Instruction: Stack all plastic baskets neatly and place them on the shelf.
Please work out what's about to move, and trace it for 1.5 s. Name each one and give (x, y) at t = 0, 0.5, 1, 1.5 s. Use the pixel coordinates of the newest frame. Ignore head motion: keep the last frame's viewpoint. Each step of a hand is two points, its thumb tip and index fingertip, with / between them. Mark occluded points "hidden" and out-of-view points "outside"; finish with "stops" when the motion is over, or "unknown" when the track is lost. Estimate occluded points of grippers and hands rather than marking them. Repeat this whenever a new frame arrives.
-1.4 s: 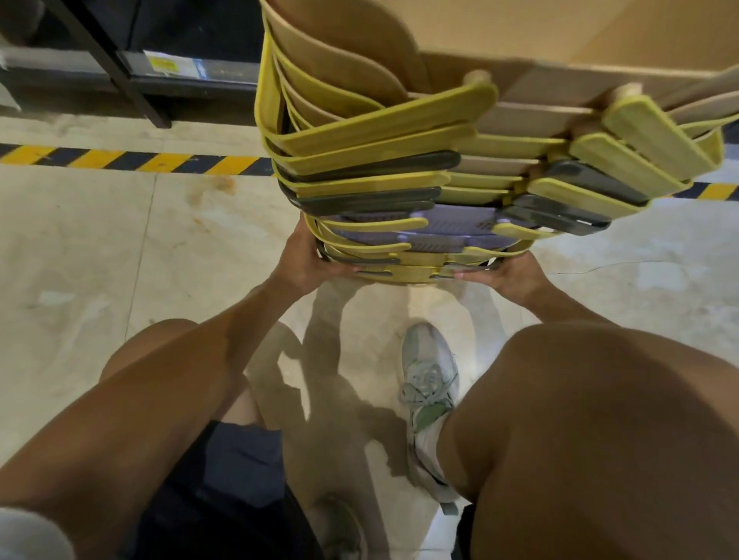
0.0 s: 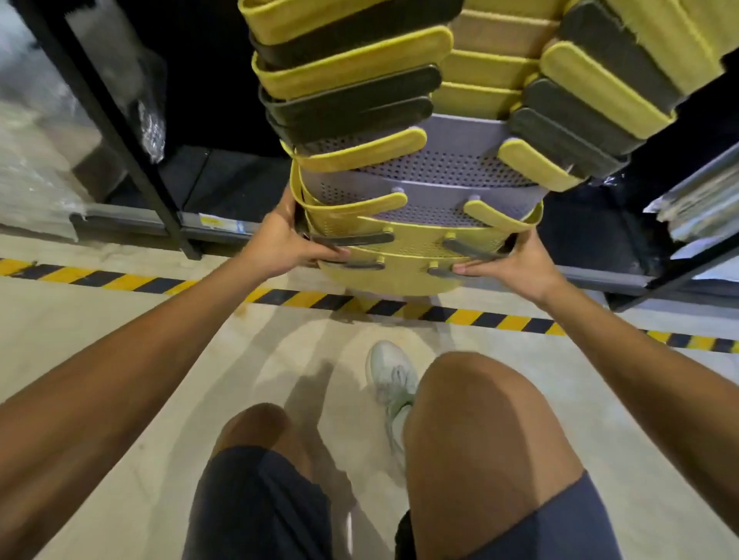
stack of nested plastic baskets: (462, 121) (433, 76) (434, 97) (437, 80)
left hand: (348, 252)/(314, 177) (360, 174)/(336, 127) (362, 184)/(341, 143) (355, 182)/(335, 140)
right hand: (470, 273)/(492, 211) (441, 192)/(470, 144) (435, 200)/(456, 166) (438, 200)/(459, 160)

